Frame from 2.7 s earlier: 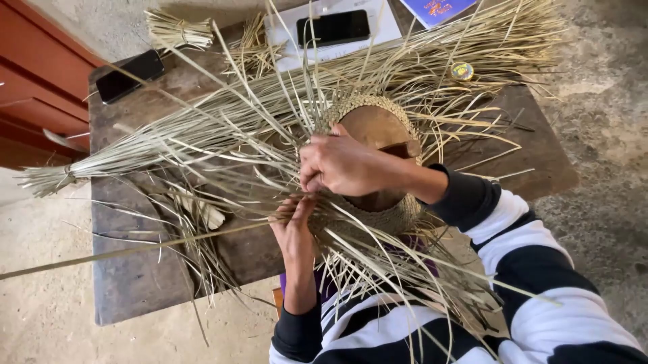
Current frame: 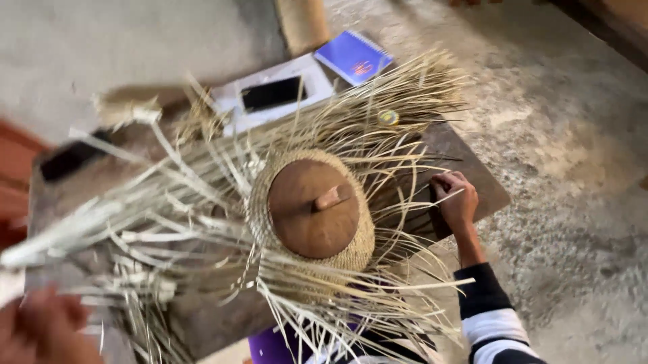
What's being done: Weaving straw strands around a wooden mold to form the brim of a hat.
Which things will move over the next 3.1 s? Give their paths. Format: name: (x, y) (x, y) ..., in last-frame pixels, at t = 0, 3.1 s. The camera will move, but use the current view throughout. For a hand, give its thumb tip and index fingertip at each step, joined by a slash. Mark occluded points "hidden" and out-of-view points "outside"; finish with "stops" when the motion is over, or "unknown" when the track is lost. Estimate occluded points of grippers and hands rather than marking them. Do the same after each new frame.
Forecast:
left hand: (55, 280)/(62, 283) outside

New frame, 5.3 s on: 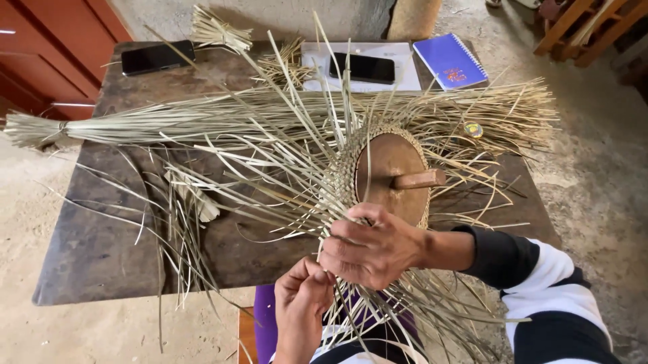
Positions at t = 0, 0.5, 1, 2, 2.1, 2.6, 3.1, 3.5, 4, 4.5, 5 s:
single straw strand: (320, 248) (358, 189) (349, 180) (339, 207) (337, 210) (335, 214) (355, 176) (365, 171) (350, 198) (339, 205) (341, 205)
left hand: (323, 275)/(324, 292) (303, 299)/(305, 316) (292, 290)/(297, 303) (238, 276)/(244, 271) (228, 268)/(238, 256) (322, 241)/(323, 239) (316, 236)/(323, 243) (317, 235)/(319, 250) (318, 236)/(318, 250) (314, 248)/(316, 242) (318, 237)/(324, 241)
right hand: (335, 258)/(331, 258) (406, 93)/(407, 102) unknown

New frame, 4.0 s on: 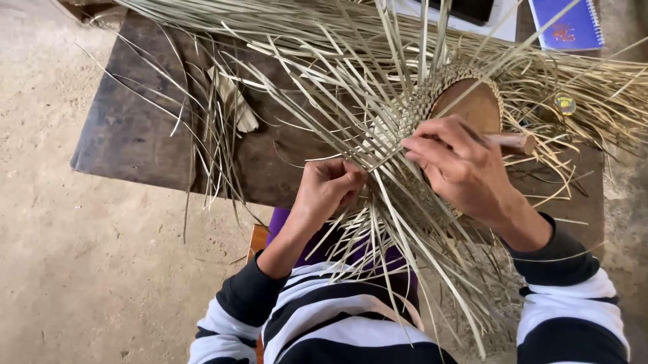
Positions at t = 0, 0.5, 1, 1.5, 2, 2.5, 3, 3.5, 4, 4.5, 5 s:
single straw strand: (415, 139) (399, 144) (401, 144) (383, 160) hidden hidden hidden hidden hidden hidden hidden
left hand: (367, 172)/(363, 186) (360, 182)/(361, 177) (368, 171)/(370, 178) (369, 173)/(372, 179) (366, 177)/(368, 180) (364, 178)/(372, 172) (362, 175)/(367, 173) (368, 176)/(372, 177) (366, 170)/(372, 169) (371, 170)/(376, 170) (375, 170)/(377, 165)
right hand: (411, 153)/(407, 141) (390, 145)/(399, 135) (401, 149)/(405, 136) (406, 163)/(389, 164) (375, 179)/(375, 161) (389, 183)/(379, 179) (370, 167)/(364, 174) (385, 183)/(376, 178) (380, 176)/(377, 178) (387, 170)/(378, 167) (384, 158)/(377, 164)

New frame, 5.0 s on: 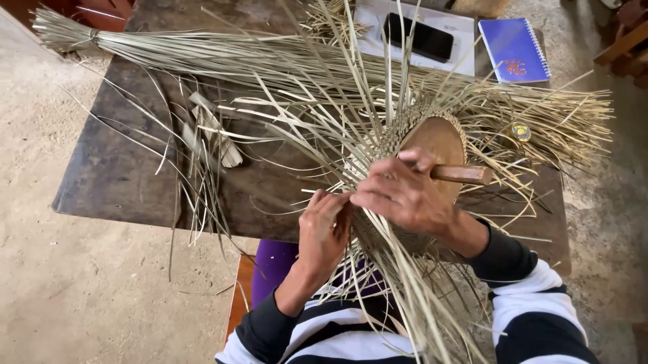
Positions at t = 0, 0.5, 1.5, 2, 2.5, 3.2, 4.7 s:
left hand: (353, 204)/(356, 199) (351, 200)/(350, 218) (364, 189)/(369, 192) (362, 197)/(363, 199) (370, 184)/(372, 190) (370, 182)/(372, 188) (375, 174)/(369, 192)
right hand: (361, 194)/(355, 199) (377, 200)/(362, 201) (378, 202)/(370, 200) (359, 171)/(368, 175) (382, 188)/(376, 192) (360, 173)/(367, 173) (398, 234)/(393, 238)

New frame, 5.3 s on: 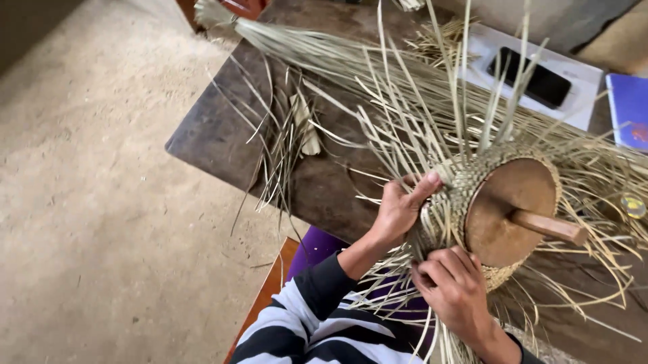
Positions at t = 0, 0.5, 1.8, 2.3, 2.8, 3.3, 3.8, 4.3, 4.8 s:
single straw strand: hidden hidden hidden (365, 278) (466, 219) (455, 195) (442, 196) (448, 193) (436, 221)
left hand: (434, 176)/(438, 190) (426, 182)/(414, 206) (283, 252)/(279, 246) (370, 298)/(362, 296) (326, 277)/(330, 296) (349, 256)/(349, 264) (329, 221)/(330, 221) (245, 214)/(247, 204) (428, 227)/(425, 214)
right hand: (412, 263)/(425, 273) (415, 262)/(423, 274) (437, 297)/(443, 282) (397, 293)/(367, 277) (635, 169)/(623, 161) outside (460, 192)/(443, 199) (451, 192)/(450, 192) (441, 227)/(441, 227)

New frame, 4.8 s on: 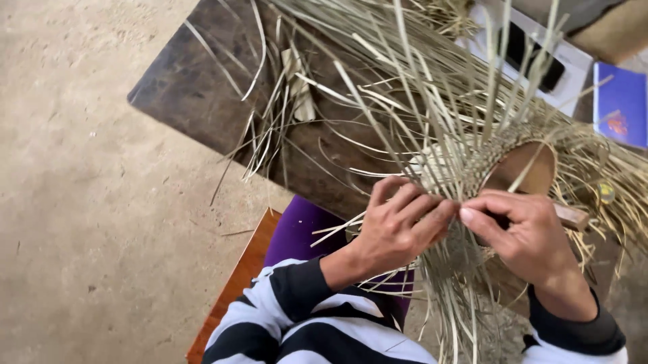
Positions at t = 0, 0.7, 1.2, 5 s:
single straw strand: (459, 207) (418, 191) (442, 192) hidden
left hand: (453, 214)/(452, 200) (228, 159)/(233, 162) (393, 208)/(393, 193) (284, 185)/(269, 187)
right hand: (461, 214)/(458, 212) (525, 223)/(523, 224) (454, 197)/(453, 190) unknown

